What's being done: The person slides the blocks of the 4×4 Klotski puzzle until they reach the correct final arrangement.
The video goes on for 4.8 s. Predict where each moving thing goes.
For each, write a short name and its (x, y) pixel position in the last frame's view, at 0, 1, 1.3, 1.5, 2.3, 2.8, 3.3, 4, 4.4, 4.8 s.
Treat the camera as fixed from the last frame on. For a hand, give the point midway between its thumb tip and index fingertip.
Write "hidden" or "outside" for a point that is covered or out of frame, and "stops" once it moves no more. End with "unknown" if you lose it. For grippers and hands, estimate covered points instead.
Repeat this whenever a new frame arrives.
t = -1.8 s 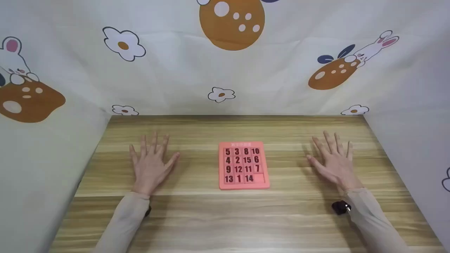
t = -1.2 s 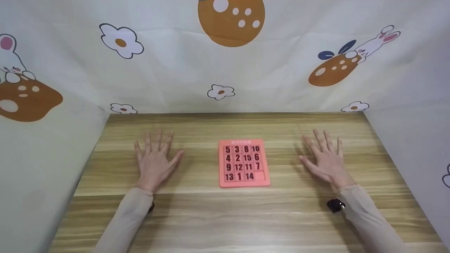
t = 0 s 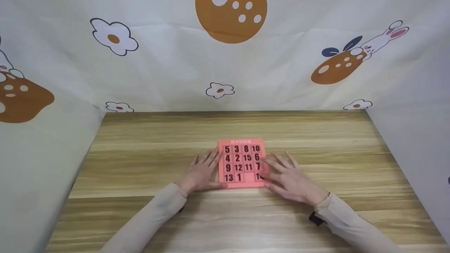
pink tile number 1: (239, 178) (239, 178) (239, 175) (238, 167) (232, 157) stops
pink tile number 2: (238, 158) (238, 158) (238, 158) (238, 158) (238, 158) (238, 158) (245, 157) (243, 153) (240, 148) (240, 148)
pink tile number 9: (228, 168) (228, 168) (228, 168) (228, 168) (228, 168) (228, 168) (228, 168) (228, 168) (238, 167) (238, 167)
pink tile number 12: (238, 167) (248, 167) (248, 167) (248, 167) (248, 167) (250, 177) stops
right hand: (258, 182) (245, 175) (241, 184) (241, 178) (247, 176) (246, 170) (243, 166) (231, 172) (234, 168) (231, 171)

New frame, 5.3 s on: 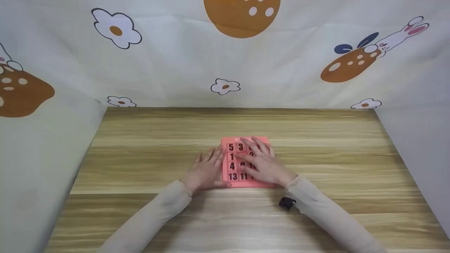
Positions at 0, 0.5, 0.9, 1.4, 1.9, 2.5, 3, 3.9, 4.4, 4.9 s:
pink tile number 1: (232, 157) (232, 157) (232, 157) (232, 157) (232, 157) (232, 157) (232, 157) (233, 148) stops
pink tile number 3: (240, 148) (240, 148) (242, 157) (250, 148) stops
pink tile number 5: (231, 148) (231, 148) (231, 148) (231, 148) (231, 148) (231, 148) (231, 148) (231, 148) (231, 148) (242, 156)
pink tile number 8: (251, 147) (251, 147) (251, 147) (241, 147) (241, 147) (242, 156) (242, 157) (237, 157) (234, 157) (232, 157)
right hand: (236, 162) (244, 153) (242, 161) (244, 157) (244, 159) (241, 160) (235, 155) (234, 158) (238, 163) (242, 160)

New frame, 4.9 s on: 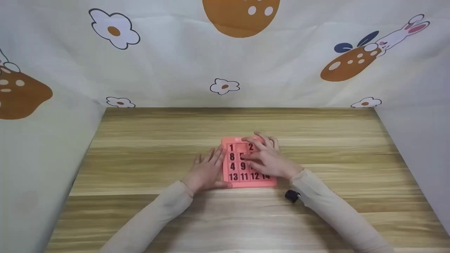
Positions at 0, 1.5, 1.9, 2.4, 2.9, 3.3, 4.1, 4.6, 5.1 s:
pink tile number 4: (233, 167) (233, 167) (233, 167) (233, 167) (233, 167) (234, 166) (244, 166) stops
pink tile number 5: (242, 157) (242, 157) (242, 157) (252, 156) stops
pink tile number 8: (232, 157) (232, 157) (232, 157) (232, 157) (232, 157) (232, 157) (232, 157) (233, 162) (233, 167)
pink tile number 9: (243, 166) (243, 166) (243, 166) (243, 166) (242, 156) stops
right hand: (242, 160) (265, 157) (250, 168) (249, 166) (242, 165) (237, 175) (240, 171) (234, 168) (239, 170)

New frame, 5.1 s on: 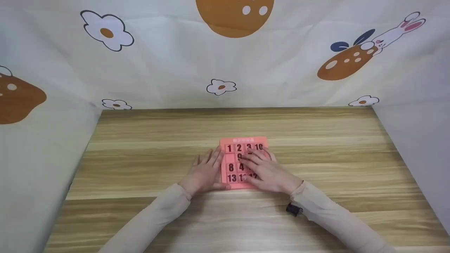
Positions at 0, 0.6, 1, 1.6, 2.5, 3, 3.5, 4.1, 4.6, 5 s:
pink tile number 4: (241, 167) (242, 168) (241, 162) (240, 157) (240, 157) (240, 157) (245, 157) (251, 157) stops
pink tile number 5: (250, 156) (250, 156) (250, 156) (250, 156) (252, 166) stops
pink tile number 9: (239, 157) (230, 158) stops
right hand: (237, 171) (241, 174) (240, 174) (251, 171) (252, 181) (255, 166) (245, 167) (250, 165) (240, 170) (240, 160)

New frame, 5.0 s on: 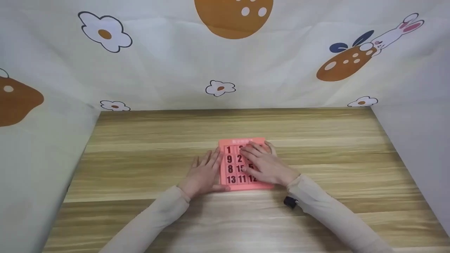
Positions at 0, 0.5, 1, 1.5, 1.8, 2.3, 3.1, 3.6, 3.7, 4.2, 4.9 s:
pink tile number 2: (239, 159) (239, 159) (239, 159) (239, 159) (239, 159) (239, 159) (239, 159) (239, 159) (240, 158) (238, 149) (238, 149)
pink tile number 4: (250, 158) (249, 158) (248, 148) (248, 148) (248, 148) (248, 149) (254, 148) (257, 148) stops
right hand: (239, 161) (250, 166) (250, 158) (253, 166) (252, 156) (250, 159) (239, 158) (243, 166) (240, 169) (238, 164) (244, 174)

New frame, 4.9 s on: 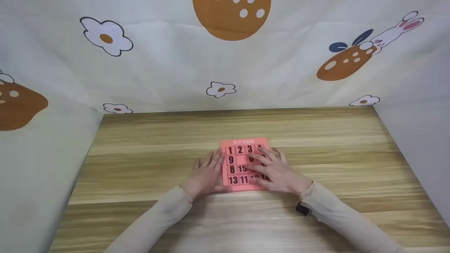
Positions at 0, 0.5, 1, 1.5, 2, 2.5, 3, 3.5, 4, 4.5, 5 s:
pink tile number 5: hidden hidden (252, 167) (242, 169) (242, 169) (242, 168) (241, 159) (241, 159) (241, 159) (231, 159) (232, 160)
pink tile number 8: (232, 169) (232, 169) (232, 169) (232, 169) (232, 169) (232, 169) (232, 170) (242, 169) stops
pink tile number 9: (231, 160) (231, 160) (231, 160) (231, 160) (231, 160) (231, 160) (231, 160) (231, 160) (232, 170) stops
pink tile number 15: (242, 169) (242, 167) (241, 159) (241, 159) (242, 159) (251, 158) stops
right hand: (245, 175) (243, 178) (251, 177) (246, 175) (240, 169) (245, 176) (236, 175) (235, 174) (234, 176) (232, 172) (249, 169)

